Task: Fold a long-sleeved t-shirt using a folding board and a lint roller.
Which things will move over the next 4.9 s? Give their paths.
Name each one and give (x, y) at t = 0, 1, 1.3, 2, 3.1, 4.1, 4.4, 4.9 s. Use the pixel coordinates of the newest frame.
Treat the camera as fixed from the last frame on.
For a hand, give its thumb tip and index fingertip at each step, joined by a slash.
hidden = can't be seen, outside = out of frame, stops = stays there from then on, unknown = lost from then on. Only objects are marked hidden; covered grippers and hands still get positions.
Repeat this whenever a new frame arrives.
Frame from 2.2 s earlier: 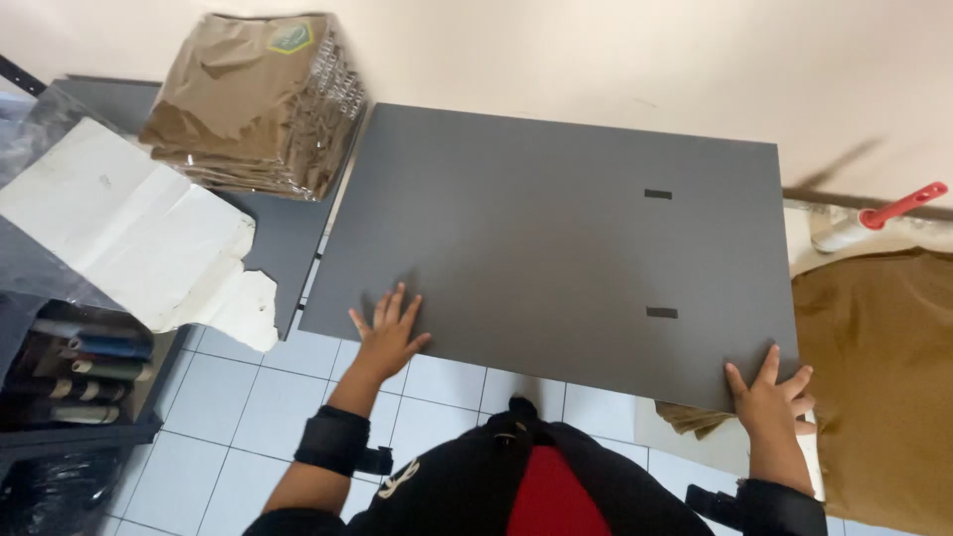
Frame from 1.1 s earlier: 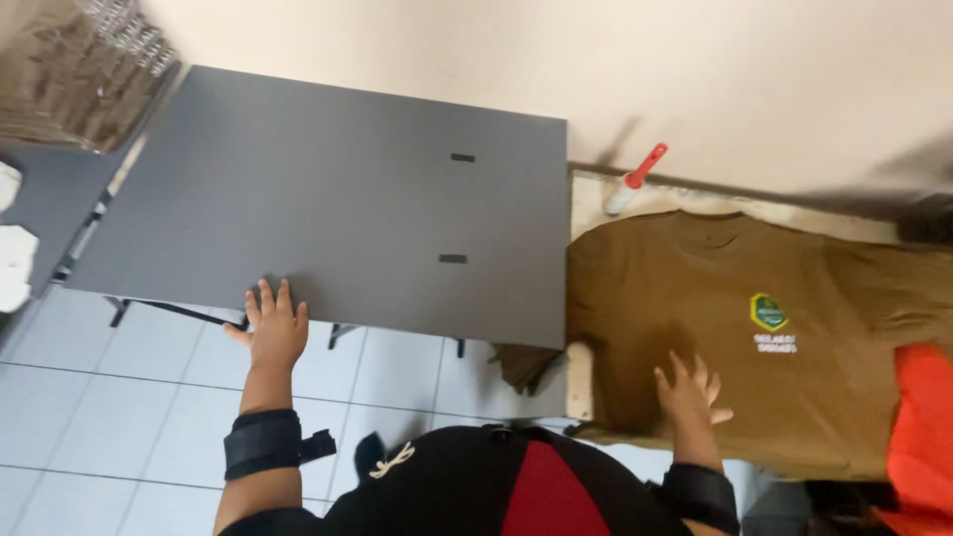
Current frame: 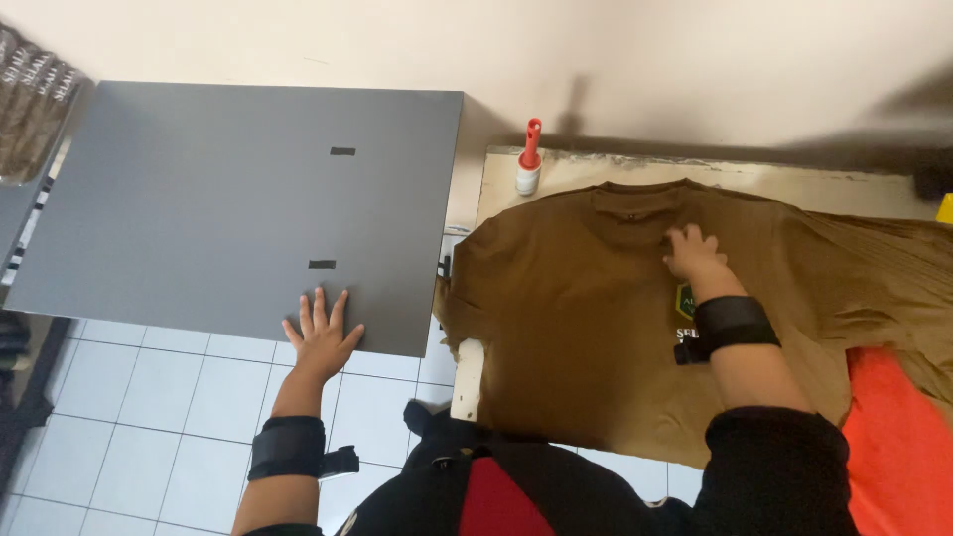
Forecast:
brown long-sleeved t-shirt: (633, 320) (599, 280) (626, 351) (638, 444) outside (155, 327) (267, 288) (283, 216)
left hand: (362, 328)/(343, 293) (380, 288)/(368, 243) (493, 325)/(521, 280) (480, 411)/(491, 384) outside outside (69, 219)/outside (167, 302)/(177, 249)
right hand: (665, 261)/(668, 231) (693, 251)/(703, 265) (699, 394)/(726, 416) (835, 508)/(845, 506) outside (252, 118)/(260, 115) (329, 217)/(337, 179) (448, 280)/(432, 251)

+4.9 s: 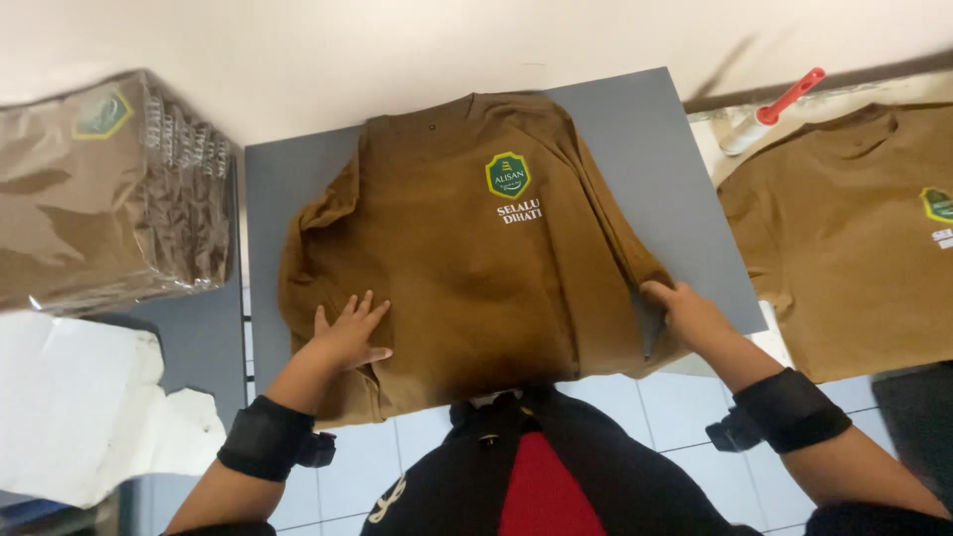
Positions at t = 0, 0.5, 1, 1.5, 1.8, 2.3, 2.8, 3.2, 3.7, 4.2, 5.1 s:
brown long-sleeved t-shirt: (462, 261) (479, 259) (488, 260) (497, 256) (502, 257) (499, 264) (508, 257) (509, 257) (516, 260) stops
left hand: (388, 358)/(386, 302) (388, 337)/(364, 288) (376, 352)/(367, 270) (376, 300)/(377, 247) (385, 280)/(377, 242) (392, 259)/(373, 241) (388, 226)/(366, 228) (383, 231)/(365, 236) (383, 224)/(362, 232) (396, 270)/(376, 225) (393, 250)/(381, 205)
right hand: (674, 313)/(649, 285) (583, 350)/(596, 300) (632, 339)/(646, 291) (619, 301)/(637, 282) (637, 277)/(645, 253) (646, 249)/(648, 248) (655, 242)/(647, 235) (651, 236)/(653, 230) (651, 233)/(654, 227) (669, 258)/(642, 228) (775, 259)/(755, 242)

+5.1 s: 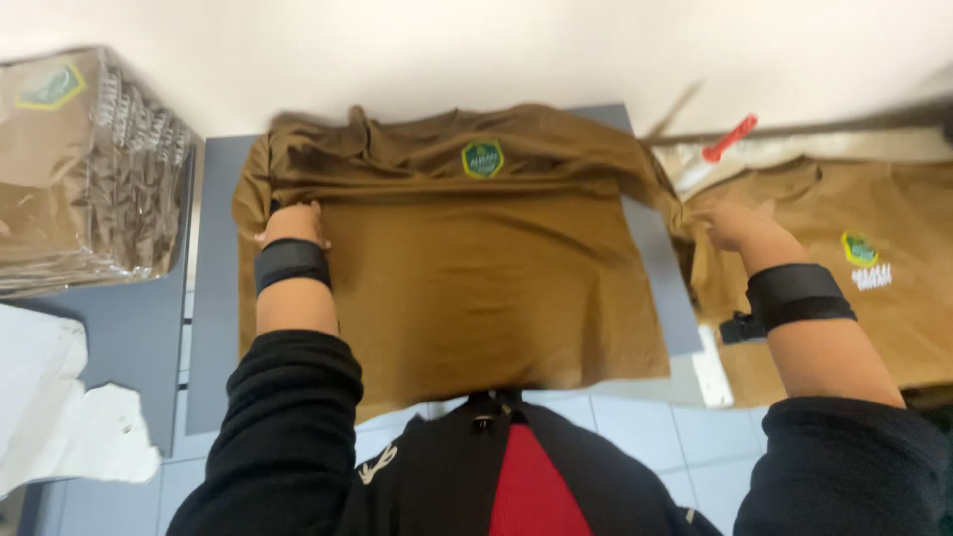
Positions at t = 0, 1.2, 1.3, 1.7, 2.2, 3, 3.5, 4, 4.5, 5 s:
brown long-sleeved t-shirt: (469, 246) (482, 247) (471, 243) (475, 279) (432, 299) (453, 280) (445, 289) (436, 296) (431, 282) (418, 277)
red-handled lint roller: (712, 153) (686, 328) (681, 348) (702, 377) (694, 350) (424, 399) (625, 326) (681, 340) (343, 389) (520, 275)
left hand: (331, 248)/(314, 200) (330, 240)/(318, 202) (332, 246)/(338, 201) (341, 422)/(349, 371) (181, 394)/(173, 358) (333, 397)/(298, 342) (330, 401)/(289, 347) (324, 407)/(291, 348) (319, 397)/(280, 334) (315, 396)/(270, 337)
right hand: (711, 232)/(691, 217) (683, 344)/(695, 334) (674, 369)/(691, 358) (681, 383)/(693, 382) (691, 364)/(707, 365) (458, 424)/(455, 394) (624, 342)/(642, 324) (682, 351)/(698, 340) (389, 400)/(381, 374) (535, 294)/(549, 274)

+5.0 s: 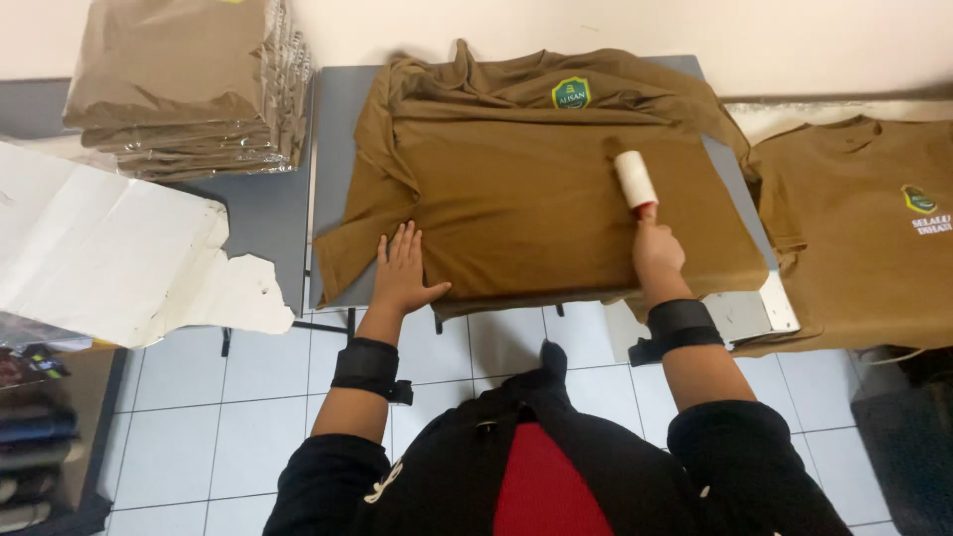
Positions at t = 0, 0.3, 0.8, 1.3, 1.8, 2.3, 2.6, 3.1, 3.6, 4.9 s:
brown long-sleeved t-shirt: (551, 186) (559, 184) (569, 191) (567, 199) (567, 200) (592, 200) (589, 192) (592, 206) (605, 206) (590, 195)
red-handled lint roller: (640, 194) (742, 207) (695, 247) (698, 235) (686, 213) (584, 284) (553, 326) (737, 268) (836, 267) (634, 240)
left hand: (448, 285)/(415, 230) (453, 282)/(421, 226) (454, 287)/(455, 264) (428, 266)/(446, 245) (443, 263)/(435, 234) (479, 317)/(473, 260) (484, 309)/(476, 252) (482, 307)/(477, 252) (483, 298)/(468, 293) (479, 253)/(462, 215)
right hand: (642, 220)/(654, 205) (734, 233)/(753, 215) (699, 278)/(715, 269) (702, 268)/(718, 256) (690, 245)/(706, 233) (606, 315)/(612, 291) (579, 357)/(584, 336) (735, 302)/(754, 301) (812, 304)/(837, 296) (642, 270)/(655, 269)

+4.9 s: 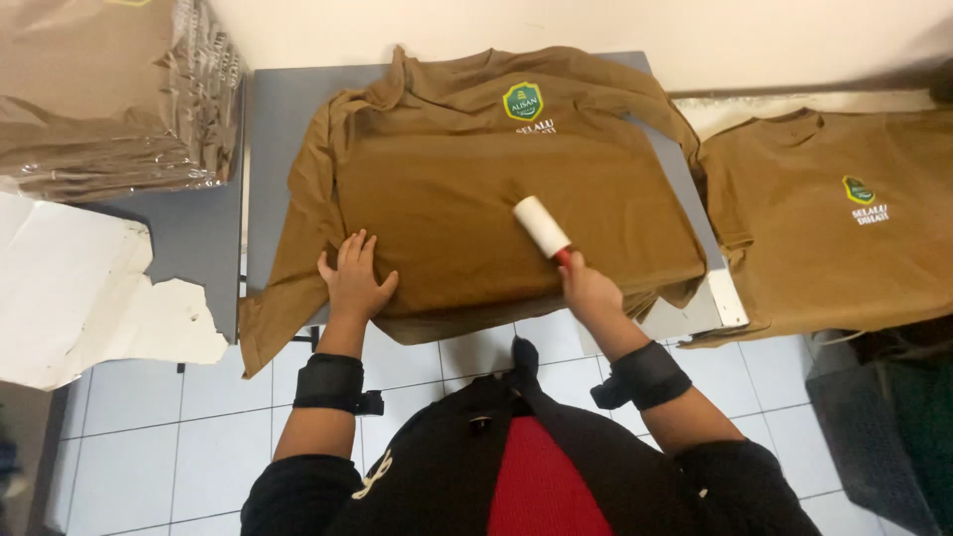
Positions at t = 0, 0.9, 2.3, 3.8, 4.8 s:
brown long-sleeved t-shirt: (499, 201) (493, 206) (478, 201) (490, 225) (514, 221)
red-handled lint roller: (551, 240) (468, 266) (560, 193) (775, 72) (768, 76)
left hand: (394, 275)/(371, 238) (370, 274)/(359, 242) (362, 284)/(350, 266) (359, 298)/(346, 286) (372, 297)/(362, 291)
right hand: (562, 269)/(576, 266) (498, 290)/(511, 283) (580, 214)/(597, 208) (756, 89)/(803, 46) (638, 98)/(638, 63)

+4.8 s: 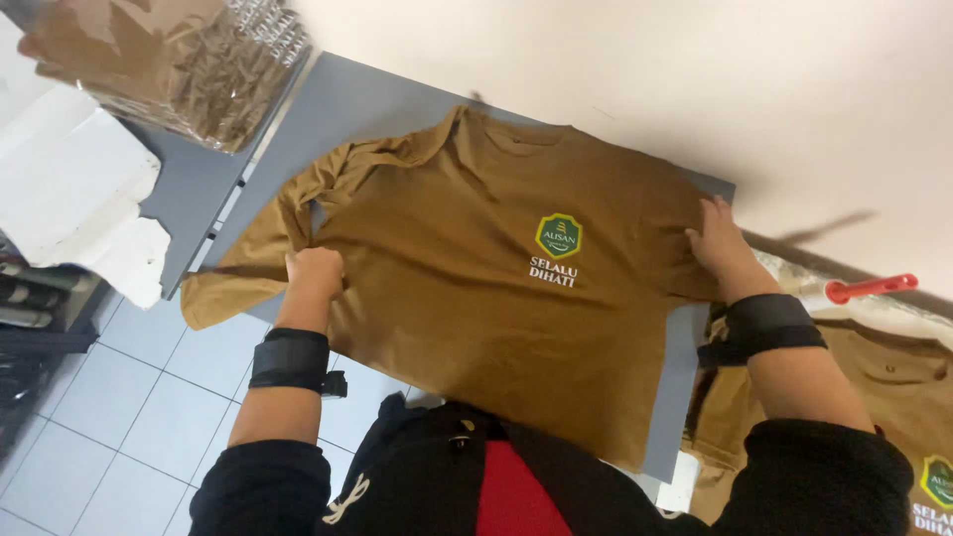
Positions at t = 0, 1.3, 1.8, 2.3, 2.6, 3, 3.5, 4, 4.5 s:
brown long-sleeved t-shirt: (499, 283) (551, 347) (547, 332) (541, 310) (505, 255) (502, 255) (480, 276) (467, 279) (477, 300)
left hand: (334, 283)/(331, 273) (486, 137)/(521, 131) unknown

